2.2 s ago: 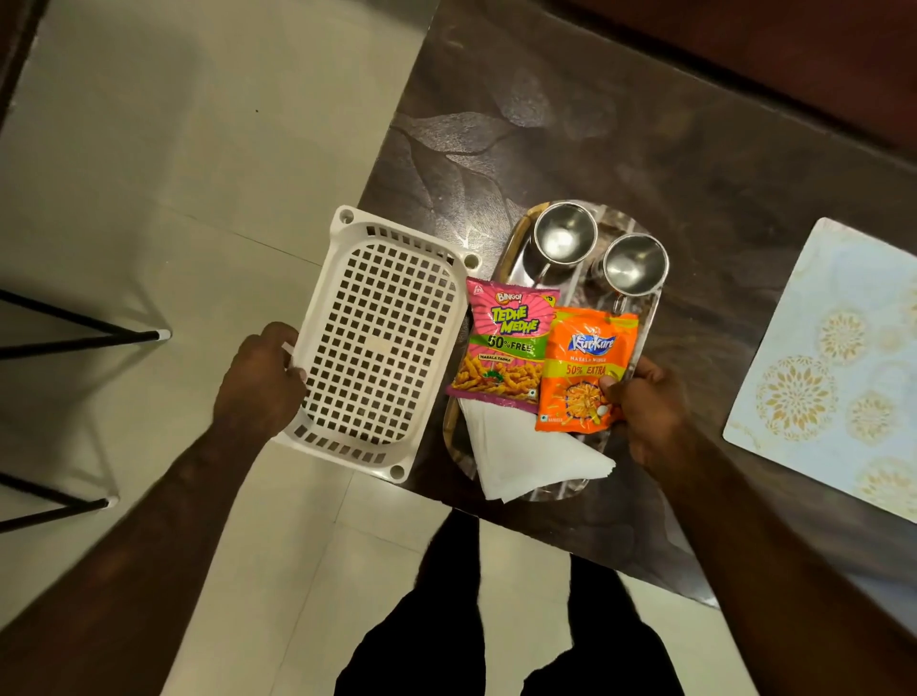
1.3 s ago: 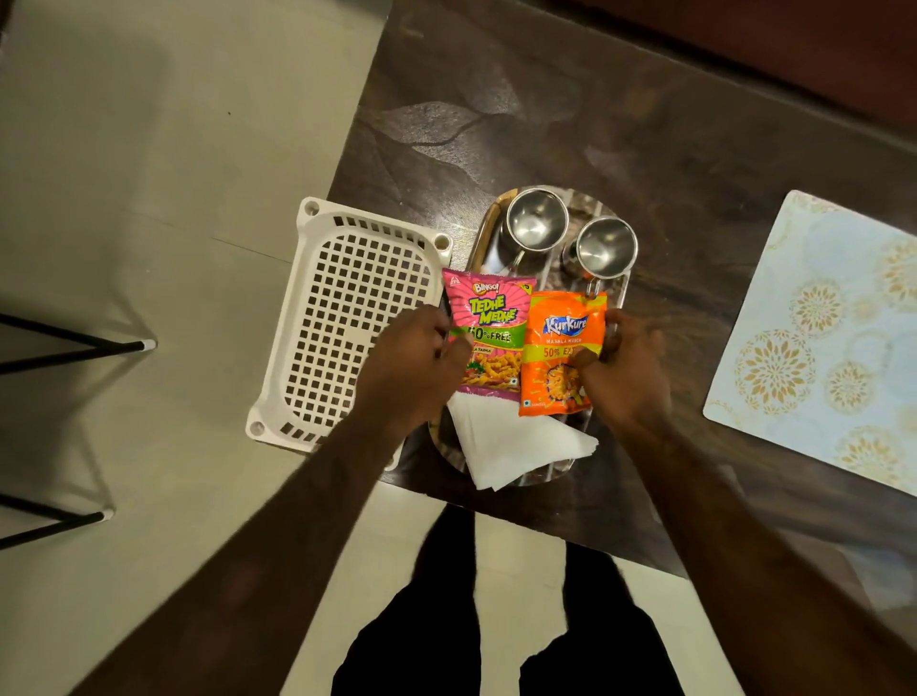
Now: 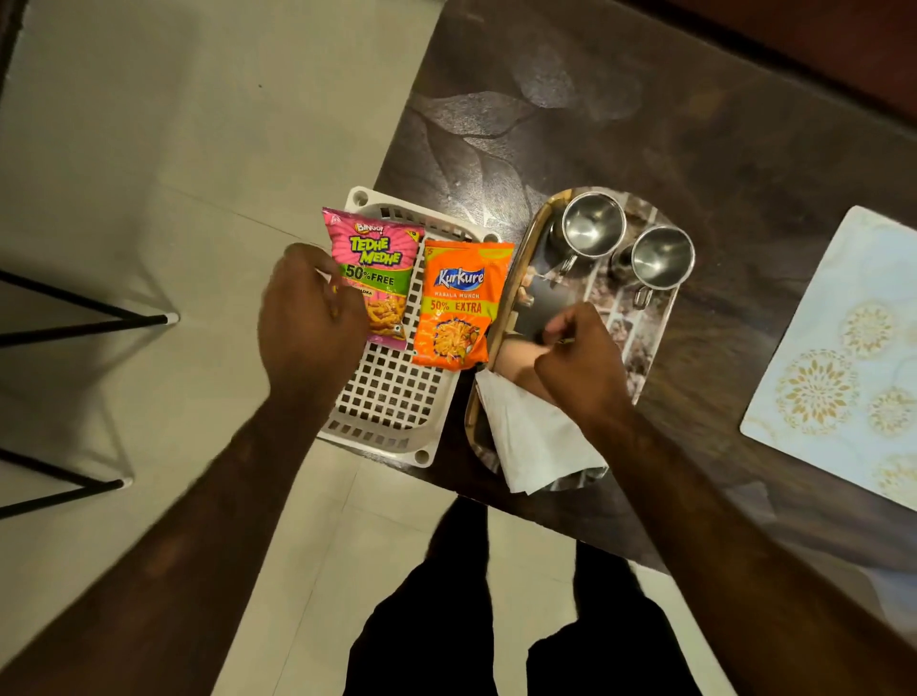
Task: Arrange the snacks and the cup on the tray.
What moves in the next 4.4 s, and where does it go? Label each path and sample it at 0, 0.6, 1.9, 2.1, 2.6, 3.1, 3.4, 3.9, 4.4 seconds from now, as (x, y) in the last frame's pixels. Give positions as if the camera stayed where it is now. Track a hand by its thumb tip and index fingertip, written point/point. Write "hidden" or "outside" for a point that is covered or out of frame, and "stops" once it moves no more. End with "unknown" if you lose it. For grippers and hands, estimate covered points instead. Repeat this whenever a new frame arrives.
orange Kurkure snack packet: (460, 304) (460, 304) (460, 304) (460, 304) (460, 304) (460, 304) (460, 304) (467, 325) (532, 358)
folded white paper napkins: (532, 438) (545, 448) (386, 398) stops
left hand: (338, 286)/(330, 272) (508, 420)/(498, 414) (548, 291)/(525, 237) (597, 273)/(592, 186) (596, 266)/(603, 191) (596, 278)/(588, 195) (447, 342)/(442, 313) (459, 320)/(445, 288) (506, 299)/(488, 308)
right hand: (541, 368)/(547, 337) (529, 423)/(526, 408) (647, 291)/(701, 259) (621, 289)/(680, 232) (625, 275)/(685, 236) (637, 318)/(714, 265) (527, 348)/(525, 326) (488, 342)/(484, 322) (579, 372)/(580, 362)

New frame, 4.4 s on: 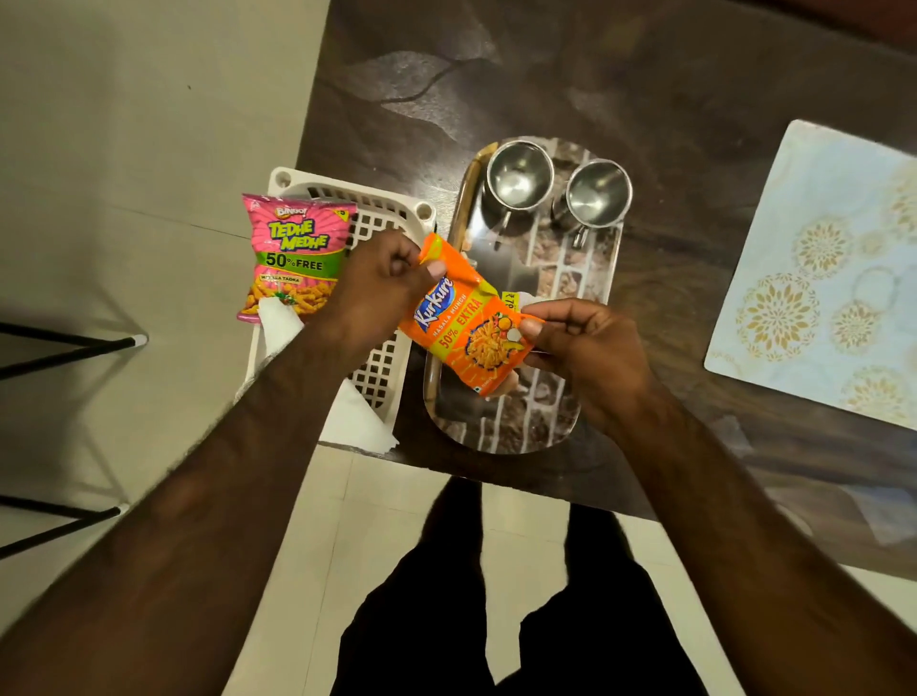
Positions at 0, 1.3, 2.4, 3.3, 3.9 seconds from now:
pink Tedhe Medhe snack packet: (297, 260) (297, 260) (297, 260) (319, 232) (370, 209)
orange Kurkure snack packet: (466, 319) (499, 318) (492, 284) stops
left hand: (438, 264)/(420, 275) (449, 292)/(450, 263) (442, 327)/(447, 300) (325, 222)/(286, 219) (384, 215)/(339, 185)
right hand: (525, 329)/(524, 318) (530, 374)/(526, 364) (504, 350)/(506, 352) (495, 362)/(498, 353) (473, 279)/(485, 258)

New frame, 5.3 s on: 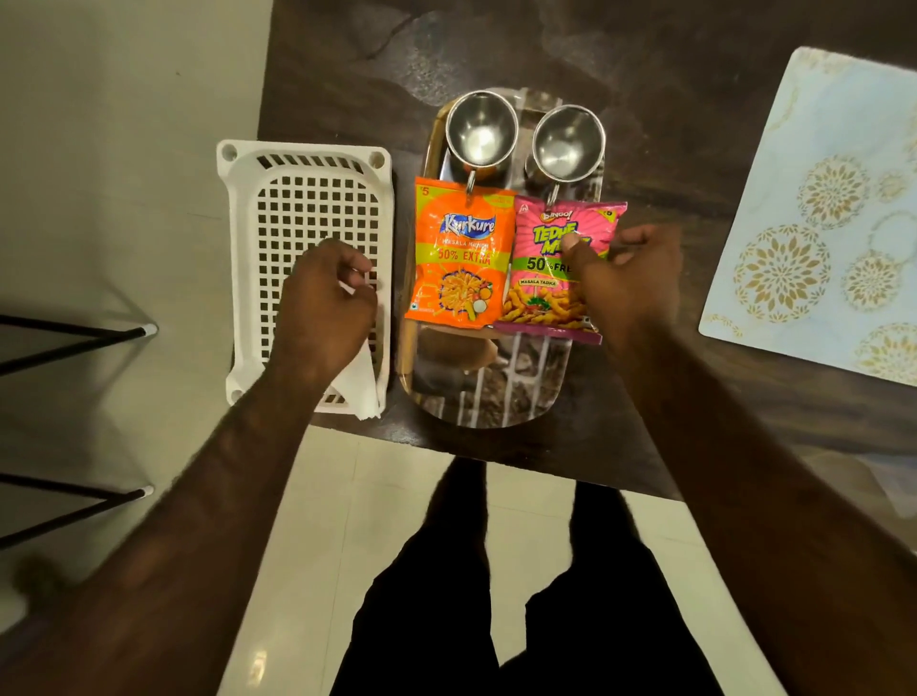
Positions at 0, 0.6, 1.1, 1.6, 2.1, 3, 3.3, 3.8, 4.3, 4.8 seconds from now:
folded white paper napkins: (352, 366) (324, 324) (347, 338) (465, 392) (471, 384) (477, 377) (464, 378) (488, 378) stops
left hand: (351, 291)/(357, 270) (315, 344)/(290, 318) (331, 344)/(309, 304) (448, 411)/(442, 386) (451, 402)/(432, 383) (465, 398)/(430, 387) (348, 410)/(357, 428) (319, 400)/(329, 390) (305, 404)/(313, 389) (316, 404)/(320, 392)
right hand: (568, 241)/(605, 244) (338, 345)/(361, 315) (357, 339)/(354, 321) (501, 390)/(486, 363) (507, 360)/(498, 333) (532, 373)/(512, 359) (483, 347)/(462, 338) (349, 175)/(304, 123) (378, 180)/(319, 135) (373, 183)/(316, 136)

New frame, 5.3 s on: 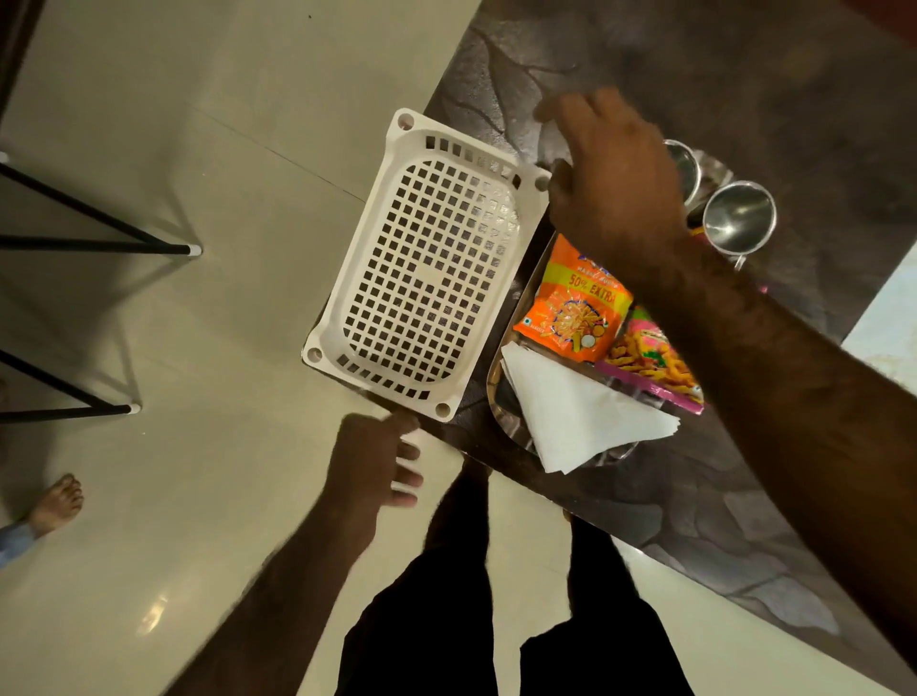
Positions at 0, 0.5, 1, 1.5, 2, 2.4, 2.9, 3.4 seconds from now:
pink Tedhe Medhe snack packet: (661, 349) (661, 349) (688, 333) (755, 389) (916, 450) outside outside outside
orange Kurkure snack packet: (580, 293) (580, 293) (594, 284) (688, 294) outside outside outside outside
folded white paper napkins: (575, 412) (575, 412) (574, 412) (606, 417) (801, 389) outside outside outside
patterned oval serving tray: (620, 311) (619, 306) (619, 310) (685, 338) (873, 377) outside outside outside
steel cup with handle: (679, 174) (679, 174) (679, 180) (852, 231) outside outside outside outside
steel cup with handle: (739, 218) (739, 218) (751, 229) (889, 312) outside outside outside outside
left hand: (414, 423)/(416, 433) (531, 461)/(542, 461) (566, 450)/(537, 426) (592, 447)/(564, 390) (773, 384)/(744, 328) outside/(913, 338) outside outside
right hand: (574, 170)/(552, 115) (680, 119)/(678, 154) (698, 123)/(690, 170) (876, 196)/(865, 240) outside outside outside outside

